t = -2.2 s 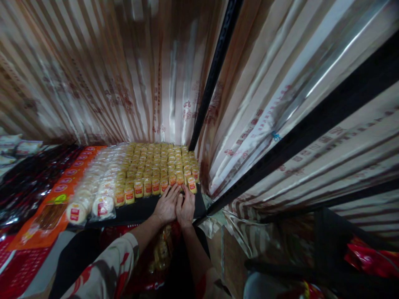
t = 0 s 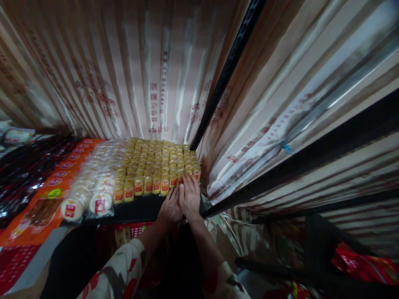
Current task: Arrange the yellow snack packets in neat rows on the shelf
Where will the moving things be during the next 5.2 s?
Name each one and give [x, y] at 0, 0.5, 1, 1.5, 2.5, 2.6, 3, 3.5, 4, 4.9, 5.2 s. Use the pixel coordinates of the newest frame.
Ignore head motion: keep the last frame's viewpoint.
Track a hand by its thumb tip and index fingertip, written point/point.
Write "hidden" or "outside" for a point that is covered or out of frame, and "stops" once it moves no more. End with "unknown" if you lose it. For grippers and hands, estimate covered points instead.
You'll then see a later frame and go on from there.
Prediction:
yellow snack packet with red label: hidden hidden hidden hidden hidden hidden [192, 185] [189, 181] stops
right hand: [183, 187]/[182, 176] [178, 173]/[179, 166] [174, 164]/[175, 161] [173, 158]/[178, 154] [171, 148]/[174, 146] [173, 150]/[176, 146] [191, 198]/[194, 188] [189, 188]/[194, 181] [190, 185]/[195, 180] [198, 187]/[194, 183] [197, 187]/[192, 183]

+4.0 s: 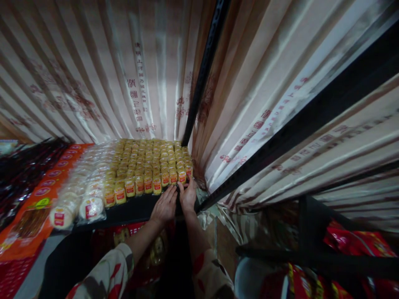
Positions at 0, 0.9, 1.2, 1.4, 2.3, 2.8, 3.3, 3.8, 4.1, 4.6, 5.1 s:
left hand: [173, 202]/[178, 193] [181, 200]/[185, 185] unknown
right hand: [181, 181]/[187, 175] [190, 182]/[186, 178] [188, 182]/[183, 179] [189, 182]/[183, 179] [176, 164]/[177, 158] [173, 157]/[173, 156] [172, 149]/[174, 151] [171, 142]/[174, 145] [179, 141]/[181, 140] [188, 179]/[190, 172] [185, 175]/[186, 170]

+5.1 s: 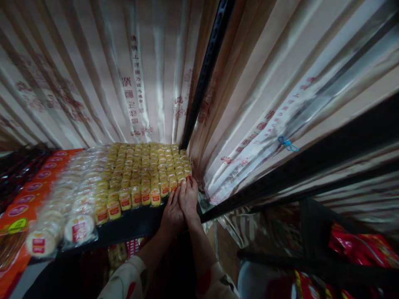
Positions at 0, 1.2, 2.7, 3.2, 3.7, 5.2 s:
yellow snack packet with red label: [181, 180] [174, 187] stops
left hand: [187, 207]/[190, 191] [184, 208]/[185, 194] [116, 281]/[127, 266] [118, 287]/[131, 271] [93, 284]/[107, 268] [86, 199]/[94, 182]
right hand: [186, 183]/[186, 177] [187, 199]/[183, 191] [155, 212]/[150, 200] [157, 213]/[151, 201] [150, 213]/[149, 202] [129, 169]/[134, 153]

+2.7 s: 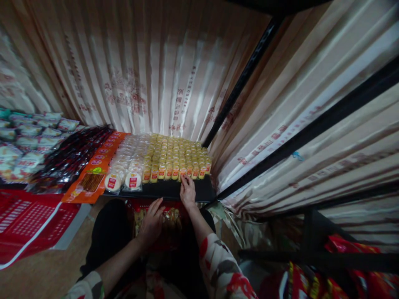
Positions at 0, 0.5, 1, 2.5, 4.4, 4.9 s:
left hand: [160, 214]/[166, 209] [159, 219]/[167, 214] [146, 211]/[154, 206] [148, 160]/[151, 152] [127, 133]/[131, 136] unknown
right hand: [184, 184]/[180, 176] [184, 186]/[180, 177] [180, 184]/[179, 177] [173, 150]/[177, 140] [170, 169]/[177, 159] [172, 170]/[179, 160]

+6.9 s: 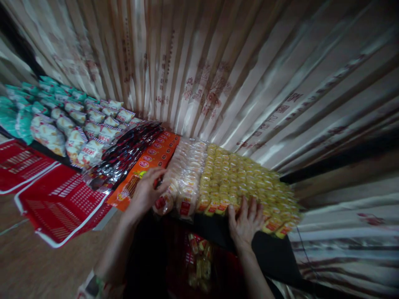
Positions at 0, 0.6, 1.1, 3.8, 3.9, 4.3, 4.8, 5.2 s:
left hand: [168, 182]/[168, 171] [165, 212]/[157, 190] [168, 205]/[159, 189] unknown
right hand: [231, 206]/[245, 197] [232, 209]/[250, 201] [193, 235]/[185, 220] unknown

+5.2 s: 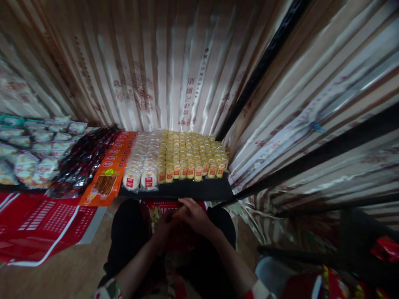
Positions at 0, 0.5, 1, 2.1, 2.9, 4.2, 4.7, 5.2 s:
yellow snack packet with red label: [181, 213] [183, 197] [189, 187] [180, 175] [177, 176] stops
left hand: [180, 218]/[178, 213] [184, 206]/[180, 202] [181, 200]/[183, 193] [175, 194]/[180, 184] [174, 193]/[179, 183] unknown
right hand: [185, 215]/[177, 203] [183, 202]/[184, 197] [191, 188]/[191, 182] [181, 179]/[184, 171] [181, 180]/[181, 176] unknown

